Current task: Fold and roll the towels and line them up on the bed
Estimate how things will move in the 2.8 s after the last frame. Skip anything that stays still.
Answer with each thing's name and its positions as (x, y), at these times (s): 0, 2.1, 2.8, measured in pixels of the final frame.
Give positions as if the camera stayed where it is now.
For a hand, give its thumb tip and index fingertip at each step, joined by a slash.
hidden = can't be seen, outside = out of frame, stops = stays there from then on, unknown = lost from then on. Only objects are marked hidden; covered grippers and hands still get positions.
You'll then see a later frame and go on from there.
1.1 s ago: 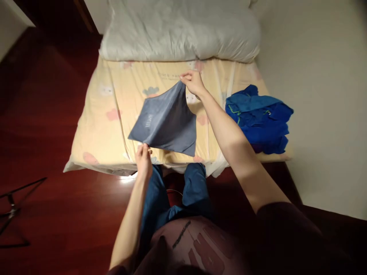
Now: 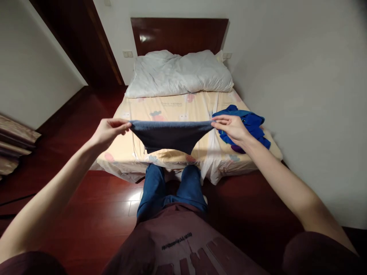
left hand: (131, 125)/(128, 124) (150, 156)/(148, 159) (153, 136)/(151, 140)
right hand: (210, 125)/(212, 120) (188, 156)/(189, 156) (182, 135)/(185, 137)

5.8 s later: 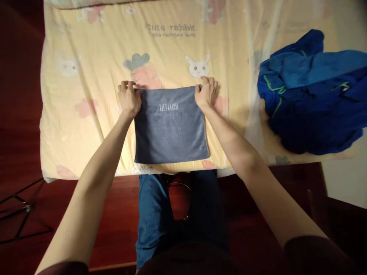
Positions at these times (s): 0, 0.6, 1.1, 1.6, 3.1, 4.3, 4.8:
left hand: (145, 85)/(139, 86) (156, 105)/(147, 91) (162, 101)/(156, 88) (158, 132)/(149, 114) (138, 186)/(141, 174) (142, 159)/(143, 150) (137, 153)/(138, 153)
right hand: (197, 83)/(198, 80) (184, 100)/(189, 88) (185, 99)/(191, 89) (182, 131)/(188, 115) (208, 179)/(202, 171) (209, 153)/(201, 145) (210, 147)/(207, 151)

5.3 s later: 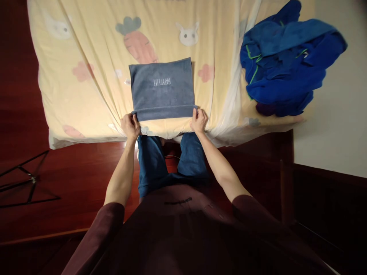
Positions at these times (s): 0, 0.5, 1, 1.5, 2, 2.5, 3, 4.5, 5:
gray towel with white lettering: (162, 90) (162, 90) (162, 89) (163, 90) (162, 90) (163, 96) (163, 98) (162, 99) (163, 104)
left hand: (134, 115)/(134, 116) (135, 115)/(135, 116) (136, 116)/(137, 113) (139, 118)/(139, 111) (140, 120)/(139, 109) (133, 114)/(134, 114) unknown
right hand: (195, 109)/(193, 115) (194, 109)/(193, 112) (194, 111)/(190, 110) (193, 113)/(188, 107) (193, 117)/(189, 107) (194, 110)/(193, 112) (194, 109)/(192, 112) (191, 118)/(188, 107) (192, 112)/(192, 108)

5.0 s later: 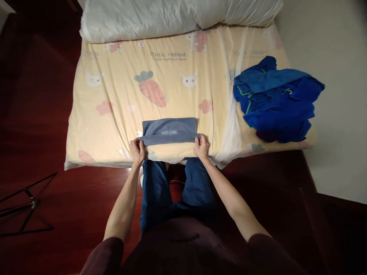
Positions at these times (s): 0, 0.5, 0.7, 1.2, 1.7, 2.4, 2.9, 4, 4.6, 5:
left hand: (141, 141)/(140, 139) (140, 141)/(137, 138) (140, 142)/(138, 139) (142, 143)/(140, 140) (144, 145)/(145, 139) (141, 142)/(142, 141) (140, 141)/(139, 136) (152, 145)/(155, 132) (148, 145)/(150, 132) (143, 151)/(143, 138)
right hand: (196, 138)/(196, 135) (196, 137)/(196, 134) (196, 137)/(197, 135) (195, 138)/(197, 137) (196, 140)/(191, 134) (195, 139)/(193, 136) (195, 134)/(197, 140) (187, 139)/(181, 130) (189, 142)/(186, 130) (190, 143)/(187, 131)

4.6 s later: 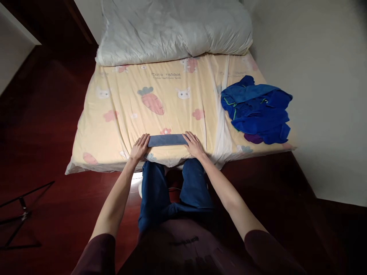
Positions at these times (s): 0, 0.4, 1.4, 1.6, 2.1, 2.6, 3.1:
gray towel with white lettering: (167, 140) (165, 140) (165, 140) (149, 133) (77, 119) (83, 127) (89, 129)
left hand: (148, 147)/(150, 136) (144, 151)/(144, 140) (143, 134)/(141, 137) (123, 122)/(123, 125) (30, 104)/(32, 97) (49, 120)/(51, 114) (63, 120)/(66, 115)
right hand: (185, 144)/(182, 134) (186, 145)/(183, 135) (182, 145)/(181, 141) (170, 142)/(167, 138) (87, 139)/(89, 131) (91, 140)/(92, 134) (96, 142)/(97, 136)

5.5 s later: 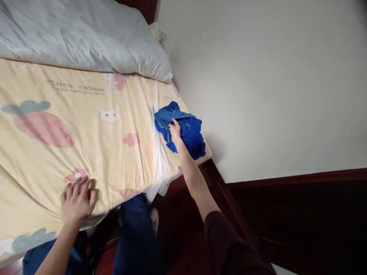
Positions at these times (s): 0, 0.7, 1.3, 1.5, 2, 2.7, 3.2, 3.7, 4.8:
light blue towel: hidden (124, 184) (121, 235) (123, 241) (130, 264) outside outside outside outside
left hand: (96, 189)/(95, 178) (90, 252)/(95, 238) outside outside outside unknown

